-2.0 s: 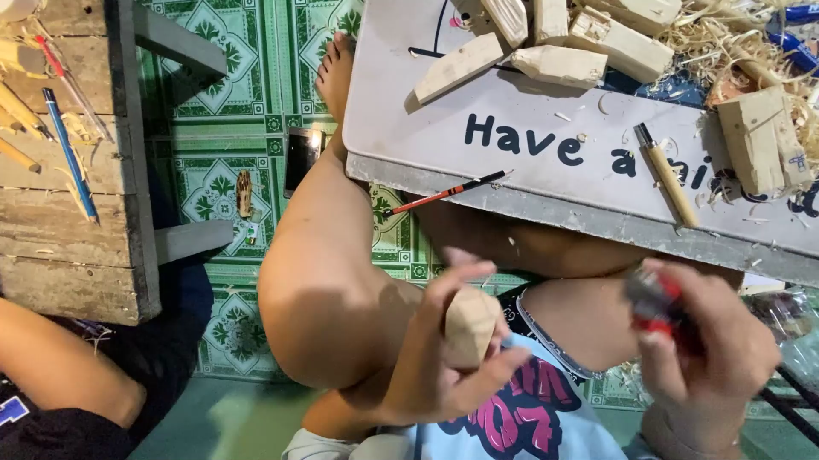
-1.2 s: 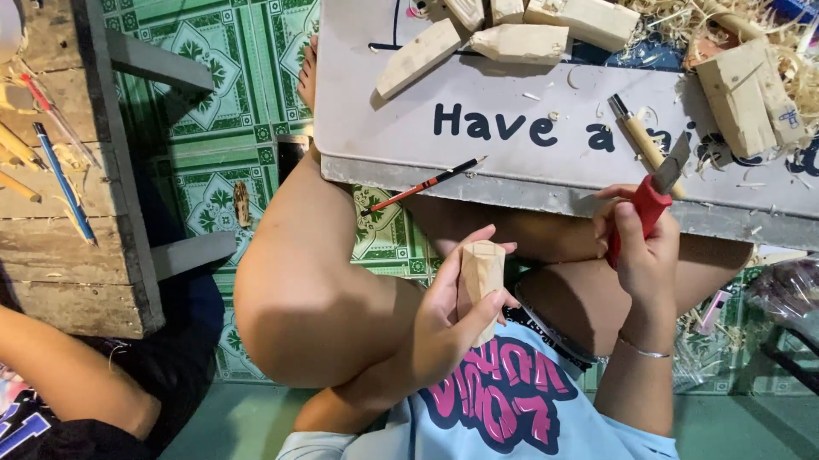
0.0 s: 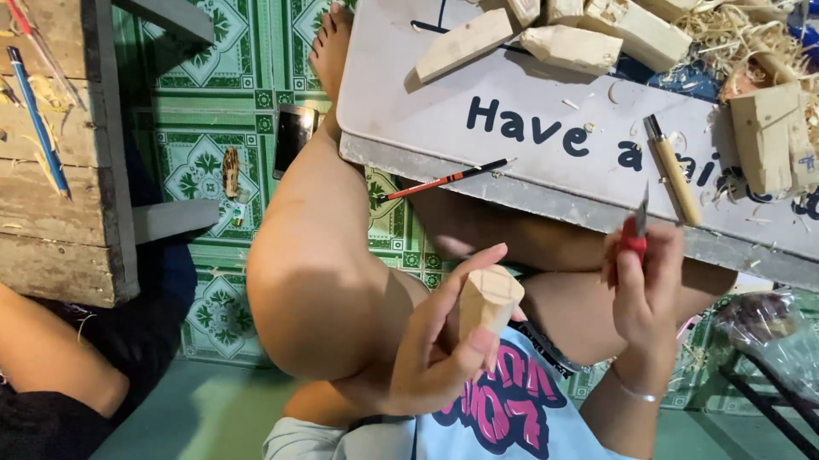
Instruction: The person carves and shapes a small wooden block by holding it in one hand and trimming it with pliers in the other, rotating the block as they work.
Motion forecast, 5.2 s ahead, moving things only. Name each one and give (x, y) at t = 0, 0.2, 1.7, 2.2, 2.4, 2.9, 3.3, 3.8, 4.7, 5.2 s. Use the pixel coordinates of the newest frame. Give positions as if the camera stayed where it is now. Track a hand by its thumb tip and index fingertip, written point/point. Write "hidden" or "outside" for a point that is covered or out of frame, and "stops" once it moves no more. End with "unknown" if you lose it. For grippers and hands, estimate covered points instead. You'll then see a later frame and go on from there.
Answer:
small carved wooden block: (488, 307) (480, 308) (482, 322) (482, 334) (483, 341) (481, 337) (484, 339) (489, 333) (486, 322) (487, 326)
red utility knife: (633, 240) (649, 308) (546, 345) (545, 348) (552, 360) (550, 353) (549, 352) (559, 353) (552, 350) (551, 348)
left hand: (486, 335)/(499, 253) (486, 346)/(476, 253) (521, 365)/(493, 291) (525, 378)/(496, 296) (529, 389)/(498, 296) (526, 376)/(494, 307) (532, 382)/(495, 303) (530, 374)/(502, 290) (528, 369)/(501, 283) (532, 373)/(496, 292)
right hand: (629, 253)/(639, 232) (648, 322)/(663, 274) (531, 351)/(549, 304) (536, 356)/(548, 309) (548, 366)/(557, 320) (543, 352)/(559, 314) (537, 363)/(550, 309) (555, 351)/(568, 313) (542, 354)/(559, 312) (538, 348)/(562, 310)

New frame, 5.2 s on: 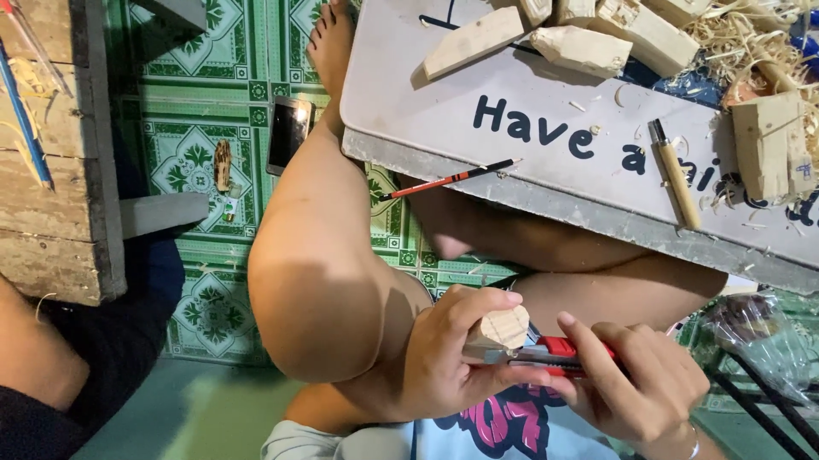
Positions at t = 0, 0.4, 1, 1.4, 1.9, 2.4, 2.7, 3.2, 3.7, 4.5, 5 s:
small carved wooden block: (499, 332) (495, 333) (480, 338) (487, 333) (491, 337) (501, 336) (504, 338) (483, 333) (499, 338) (500, 335) (505, 348)
red utility knife: (557, 355) (551, 355) (527, 365) (523, 359) (535, 355) (566, 360) (569, 362) (666, 348) (627, 318) (570, 381) (572, 381)
left hand: (543, 382)/(509, 299) (541, 378)/(506, 299) (524, 405)/(467, 278) (532, 405)/(493, 296) (535, 393)/(499, 298) (545, 376)/(520, 301) (534, 369)/(516, 300) (539, 393)/(511, 287) (524, 365)/(521, 280) (545, 414)/(507, 282) (545, 406)/(519, 294)
right hand: (543, 354)/(569, 317) (535, 361)/(563, 317) (509, 376)/(534, 325) (509, 374)/(532, 329) (519, 367)/(550, 316) (559, 354)/(602, 328) (555, 355)/(602, 329) (650, 354)/(685, 297) (601, 334)/(654, 294) (567, 403)/(576, 349) (575, 400)/(576, 346)

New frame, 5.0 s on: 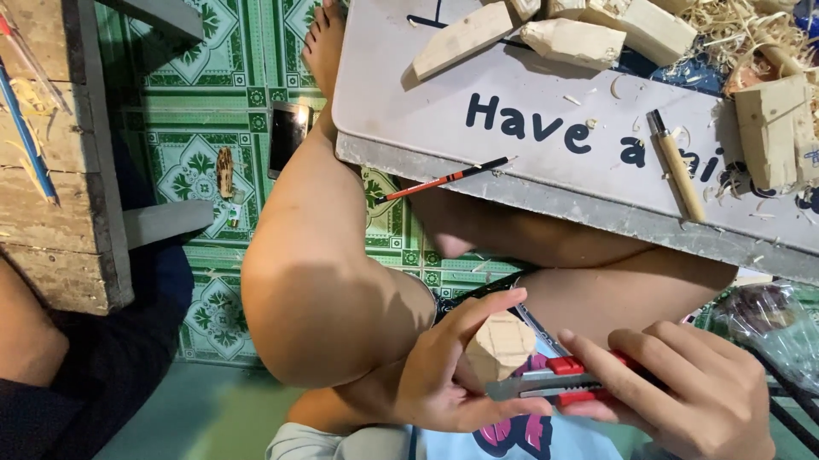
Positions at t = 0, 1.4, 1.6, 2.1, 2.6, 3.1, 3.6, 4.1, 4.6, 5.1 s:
red utility knife: (569, 381) (575, 381) (575, 380) (572, 380) (577, 386) (569, 362) (574, 369) (579, 372) (575, 367) (582, 375)
left hand: (538, 408)/(509, 295) (534, 406)/(504, 325) (540, 403)/(505, 309) (536, 404)/(507, 320) (537, 413)/(509, 302) (532, 383)/(492, 305) (534, 392)/(508, 302) (538, 401)/(508, 299) (537, 389)/(503, 305) (543, 405)/(511, 298)
right hand: (573, 401)/(573, 346) (579, 389)/(584, 346) (583, 393)/(584, 343) (581, 392)/(582, 342) (594, 413)/(586, 355) (561, 375)/(580, 326) (584, 381)/(590, 335) (591, 390)/(590, 342) (576, 374)/(588, 331) (596, 394)/(592, 341)

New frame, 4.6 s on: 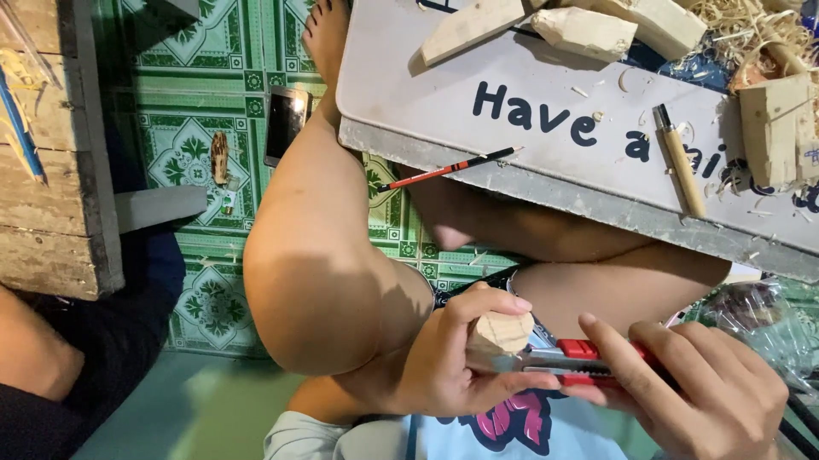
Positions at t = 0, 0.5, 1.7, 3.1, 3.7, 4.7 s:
left hand: (543, 383)/(511, 298) (550, 399)/(521, 291) (551, 386)/(515, 295) (549, 396)/(521, 292) (551, 405)/(529, 300) (549, 400)/(523, 295)
right hand: (579, 369)/(592, 326) (598, 389)/(596, 335) (581, 371)/(597, 324) (592, 384)/(595, 336) stops

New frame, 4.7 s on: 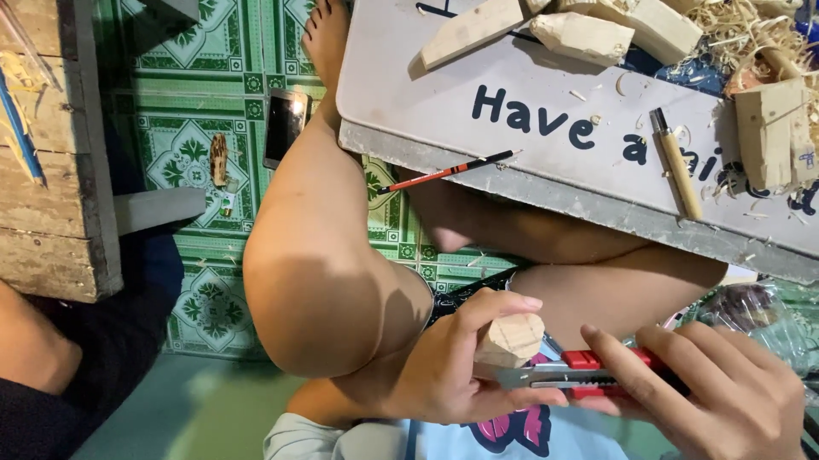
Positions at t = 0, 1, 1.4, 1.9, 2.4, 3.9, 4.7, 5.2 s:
small carved wooden block: (508, 342) (507, 342) (508, 340) (502, 346) (508, 341) (500, 339) (491, 344) (494, 349)
red utility knife: (584, 373) (581, 371) (578, 365) (578, 364) (581, 369) (574, 360) (563, 382) (571, 381)
left hand: (549, 401)/(524, 297) (551, 403)/(522, 292) (551, 391)/(520, 295) (551, 389)/(517, 307) (551, 398)/(524, 293) (545, 375)/(512, 305) (553, 411)/(513, 297) (547, 412)/(518, 300)
right hand: (592, 390)/(595, 336) (585, 388)/(590, 340) (575, 373)/(592, 331) (571, 373)/(590, 328) (585, 384)/(590, 337) (565, 366)/(586, 324) (579, 399)/(573, 351) (582, 396)/(579, 344)

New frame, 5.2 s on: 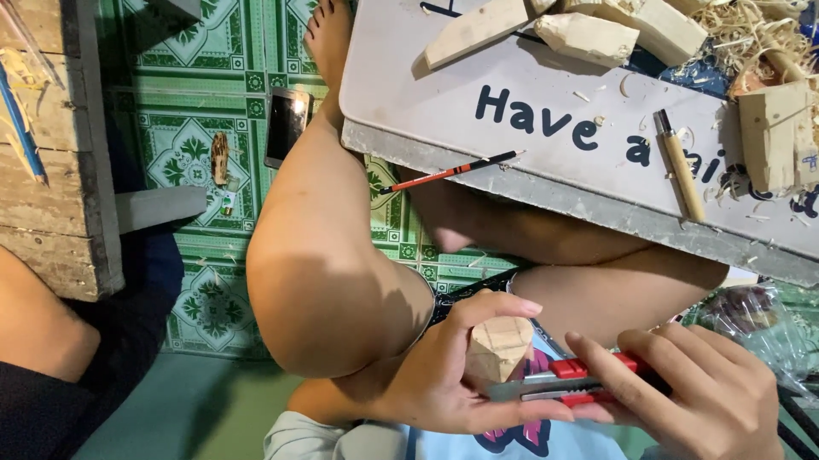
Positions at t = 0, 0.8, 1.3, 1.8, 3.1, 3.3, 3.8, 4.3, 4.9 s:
small carved wooden block: (496, 350) (497, 357) (492, 367) (496, 354) (496, 365) (494, 364) (508, 338) (514, 344) (510, 356)
red utility knife: (572, 382) (573, 373) (574, 375) (571, 381) (575, 379) (572, 375) (649, 361) (578, 382) (580, 386)
left hand: (549, 414)/(521, 302) (554, 404)/(522, 324) (549, 404)/(515, 338) (550, 417)/(517, 315) (549, 408)/(520, 330) (546, 404)/(521, 334) (526, 377)/(536, 297) (537, 424)/(547, 285) (539, 404)/(532, 320)
right hand: (583, 398)/(580, 345) (579, 378)/(580, 337) (570, 385)/(580, 341) (584, 400)/(581, 351) (571, 392)/(579, 345) (571, 389)/(582, 344) (624, 377)/(666, 314) (585, 395)/(597, 345) (593, 397)/(591, 349)

